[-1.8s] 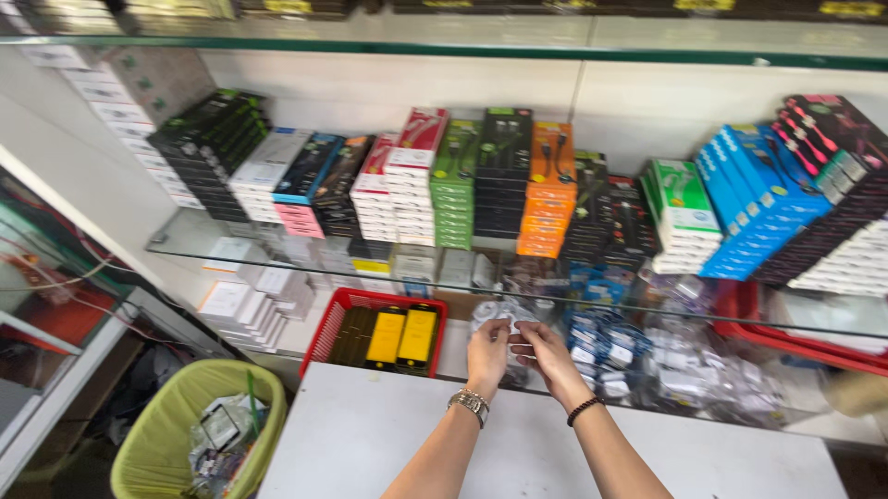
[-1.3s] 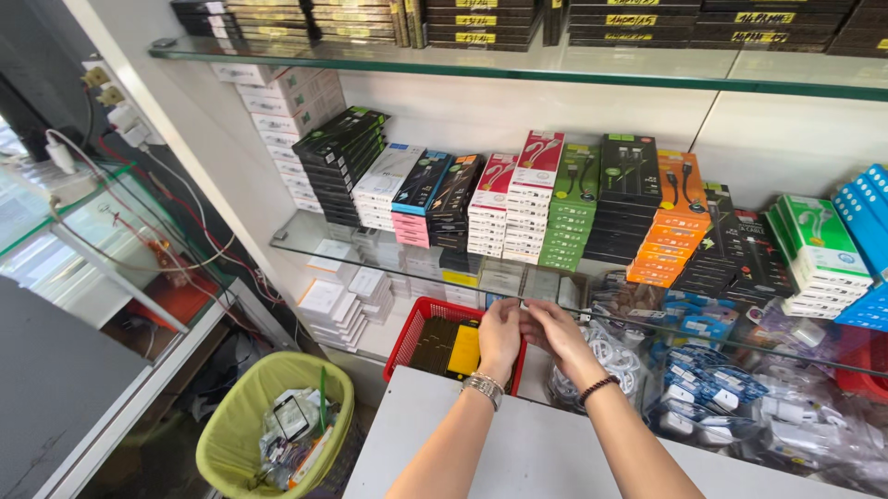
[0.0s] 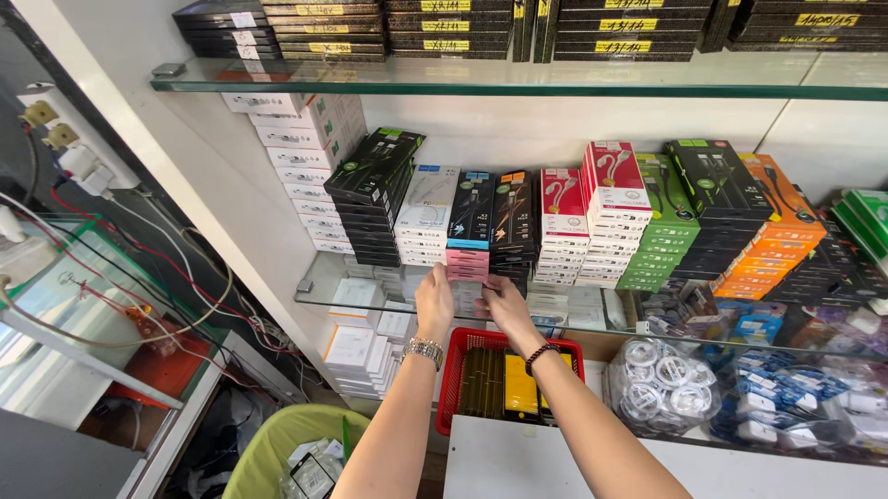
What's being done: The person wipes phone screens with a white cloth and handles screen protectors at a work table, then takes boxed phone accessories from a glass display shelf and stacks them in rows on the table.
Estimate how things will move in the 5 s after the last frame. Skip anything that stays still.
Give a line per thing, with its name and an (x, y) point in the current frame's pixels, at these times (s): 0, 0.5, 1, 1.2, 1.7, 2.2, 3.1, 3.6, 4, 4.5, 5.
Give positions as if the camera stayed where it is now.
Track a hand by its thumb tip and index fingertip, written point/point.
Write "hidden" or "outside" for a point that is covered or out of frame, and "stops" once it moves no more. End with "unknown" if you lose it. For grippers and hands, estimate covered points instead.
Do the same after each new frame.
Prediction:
bunch of orange cable boxes: (777, 212) (777, 212) (777, 212) (777, 212) (777, 212) (777, 212) (777, 212) (802, 216) (823, 210) (819, 209) outside
left hand: (435, 263)/(447, 274) (437, 250)/(445, 266) (549, 302)/(544, 296) (611, 303)/(604, 289) (627, 302)/(615, 287) (627, 307)/(616, 295) (735, 299)/(715, 285) (742, 285)/(728, 285) (772, 236)/(769, 259) (783, 229)/(716, 258) outside/(808, 311)
right hand: (486, 287)/(487, 277) (479, 288)/(491, 276) (567, 293)/(558, 293) (655, 305)/(658, 297) (655, 301)/(653, 284) (661, 321)/(660, 297) (745, 312)/(745, 302) (809, 302)/(809, 299) (840, 235)/(825, 232) (837, 235)/(796, 244) outside/(887, 280)

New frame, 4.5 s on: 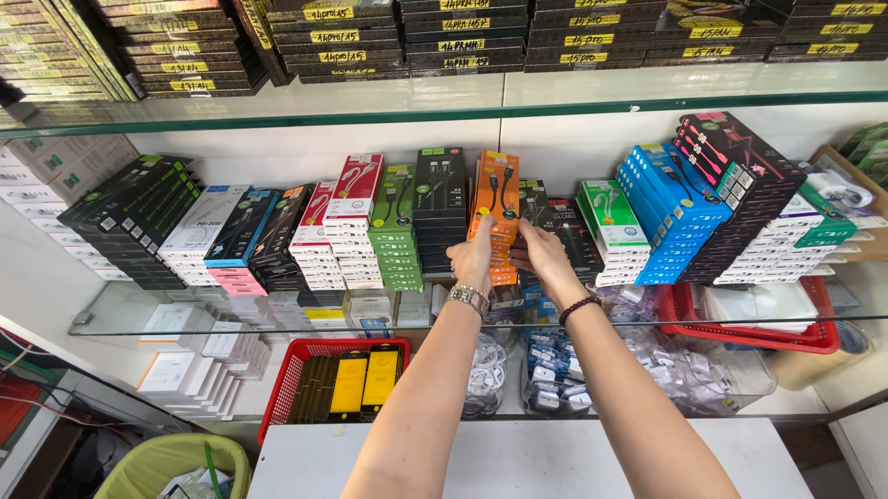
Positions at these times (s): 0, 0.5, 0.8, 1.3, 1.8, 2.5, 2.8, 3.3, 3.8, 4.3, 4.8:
bunch of orange cable boxes: (497, 201) (535, 260) (573, 373) (623, 472) (627, 493) outside outside stops
bunch of orange cable boxes: (502, 273) (502, 273) (502, 273) (502, 273) (502, 273) (502, 273) (491, 234) (495, 269) (615, 455) (635, 480) (642, 483)
left hand: (492, 219)/(464, 248) (537, 337)/(499, 288) (557, 381)/(535, 341) (615, 453)/(618, 450) (607, 444)/(610, 447) (483, 253)/(489, 260) (493, 255)/(481, 262) (496, 319)/(477, 292) (603, 437)/(602, 419) (590, 445)/(634, 462) (547, 371)/(518, 355)
right hand: (524, 221)/(512, 231) (542, 292)/(547, 256) (579, 404)/(573, 367) (623, 478)/(621, 463) (620, 462)/(639, 441) (522, 294)/(515, 288) (516, 286)/(508, 281) (529, 297)/(524, 310) (624, 449)/(625, 437) (656, 460)/(629, 459) (658, 341)/(638, 347)

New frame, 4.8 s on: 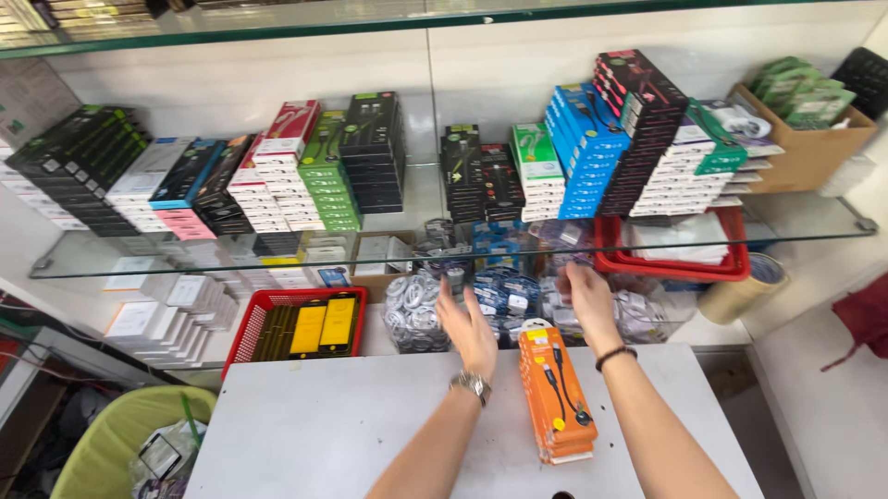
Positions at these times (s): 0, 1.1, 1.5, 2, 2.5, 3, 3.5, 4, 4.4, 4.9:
small stack of black and lime cable boxes: (463, 172) (463, 166) (437, 180) (553, 292) (599, 389) stops
stack of black and red data cable boxes: (501, 180) (501, 180) (501, 180) (501, 180) (501, 180) (501, 180) (497, 180) (485, 191) (542, 257) (653, 386)
left hand: (467, 294)/(445, 283) (463, 170)/(470, 188) (433, 202)/(420, 195) (516, 309)/(511, 289) (582, 388)/(570, 350) (544, 299)/(518, 268) (485, 192)/(491, 203) (484, 208)/(478, 210) (553, 309)/(533, 253) (602, 403)/(601, 384)
right hand: (573, 266)/(561, 275) (490, 228)/(481, 220) (493, 216)/(481, 222) (574, 321)/(566, 303) (607, 402)/(596, 397) (597, 280)/(590, 282) (532, 225)/(520, 226) (533, 213)/(515, 229) (554, 278)/(554, 258) (653, 390)/(673, 394)

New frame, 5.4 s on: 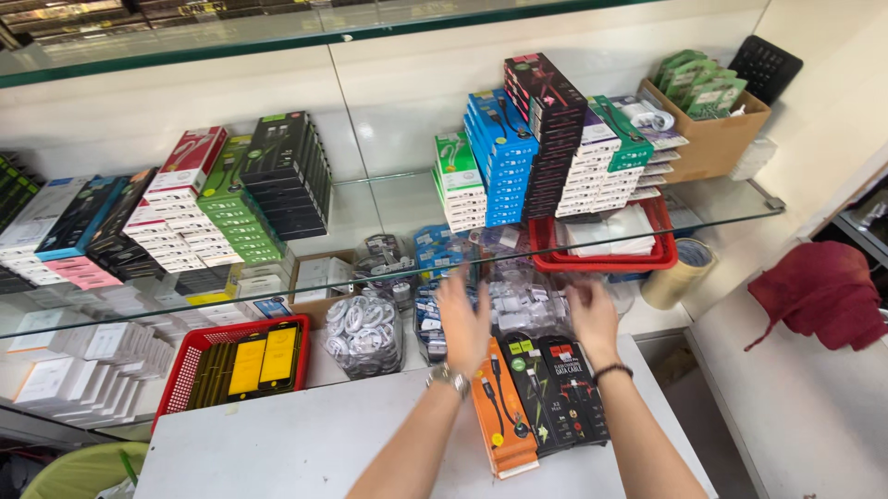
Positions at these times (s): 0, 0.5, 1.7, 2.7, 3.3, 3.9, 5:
stack of green and white cable boxes: (459, 179) (460, 178) (506, 250) (617, 373) (624, 357) stops
tall stack of black cable boxes: (287, 173) (287, 173) (287, 173) (287, 173) (287, 173) (314, 172) (344, 198)
left hand: (483, 289)/(465, 270) (455, 180)/(469, 196) (519, 293)/(482, 262) (537, 344)/(536, 334) (291, 245)/(298, 243) (300, 235)/(313, 232) (290, 208)/(339, 209)
right hand: (571, 291)/(580, 288) (504, 234)/(497, 233) (533, 283)/(521, 272) (623, 363)/(642, 353) (376, 226)/(369, 232) (356, 195)/(353, 209) (362, 198)/(358, 215)

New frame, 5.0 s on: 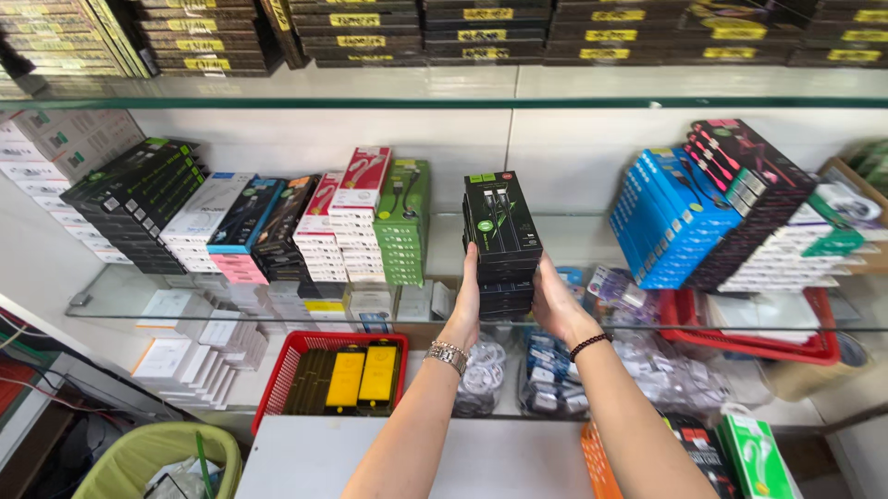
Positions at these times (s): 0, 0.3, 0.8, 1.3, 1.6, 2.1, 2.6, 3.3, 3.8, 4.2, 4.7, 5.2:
tall stack of black cable boxes: (502, 238) (551, 290) (591, 390) (561, 469) (561, 465) (570, 482) (587, 475) stops
stack of olive green cable boxes: (402, 219) (402, 219) (402, 219) (402, 219) (402, 219) (402, 219) (402, 219) (402, 219) (421, 216) (449, 248) (509, 409) (509, 485)
left hand: (470, 247)/(502, 251) (516, 311)/(544, 307) (547, 422)/(553, 396) (529, 488)/(540, 477) (523, 476)/(521, 472) (541, 448)/(581, 473) (468, 394)/(463, 389) (392, 282)/(391, 270) (392, 215)/(425, 222) (426, 258)/(460, 264) (483, 458)/(477, 421) (485, 498)/(506, 496)
right hand: (538, 246)/(511, 257) (591, 307)/(548, 310) (634, 416)/(588, 398) (603, 497)/(580, 473) outside outside/(599, 475) (557, 397)/(568, 405) (467, 271)/(456, 278) (456, 223)/(438, 233) (481, 270)/(460, 269) (554, 466)/(522, 438) outside

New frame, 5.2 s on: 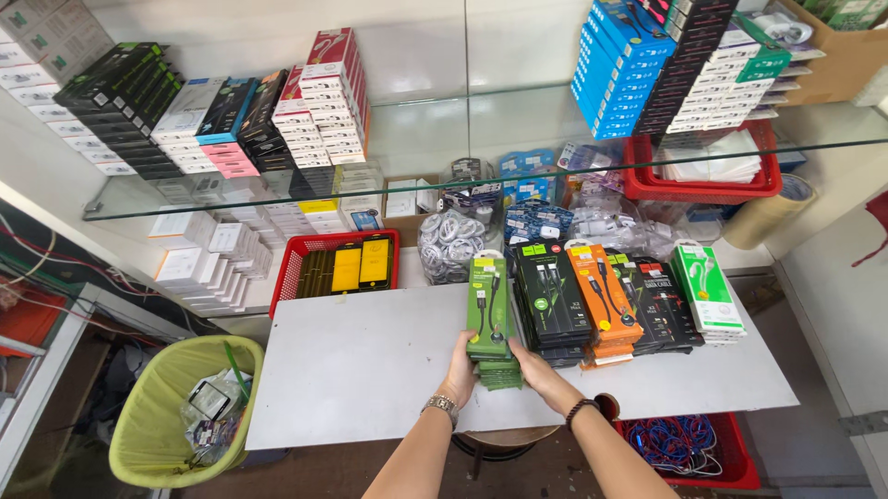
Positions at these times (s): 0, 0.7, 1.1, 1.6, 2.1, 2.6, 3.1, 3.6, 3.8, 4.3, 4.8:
stack of olive green cable boxes: (490, 316) (512, 310) (520, 296) stops
tall stack of red and white cable boxes: (336, 94) (336, 94) (336, 94) (336, 94) (336, 94) (349, 91) (356, 102) (396, 194) (423, 262) (462, 308) (465, 306)
left hand: (470, 326)/(490, 330) (495, 301)/(525, 317) (461, 274)/(442, 276) (343, 173)/(337, 163) (355, 174)/(358, 168) (339, 153)/(352, 163) (344, 133)/(373, 141) (379, 249)/(394, 237) (404, 310)/(423, 297) (432, 329)/(460, 337) (441, 305)/(481, 311)
right hand: (512, 338)/(502, 355) (607, 294)/(622, 278) (606, 264)/(622, 245) (448, 174)/(449, 169) (396, 143)/(393, 148) (398, 123)/(392, 147) (395, 141)/(389, 156) (444, 258)/(428, 256) (462, 318)/(444, 316) (493, 356)/(485, 360) (511, 307)/(508, 326)

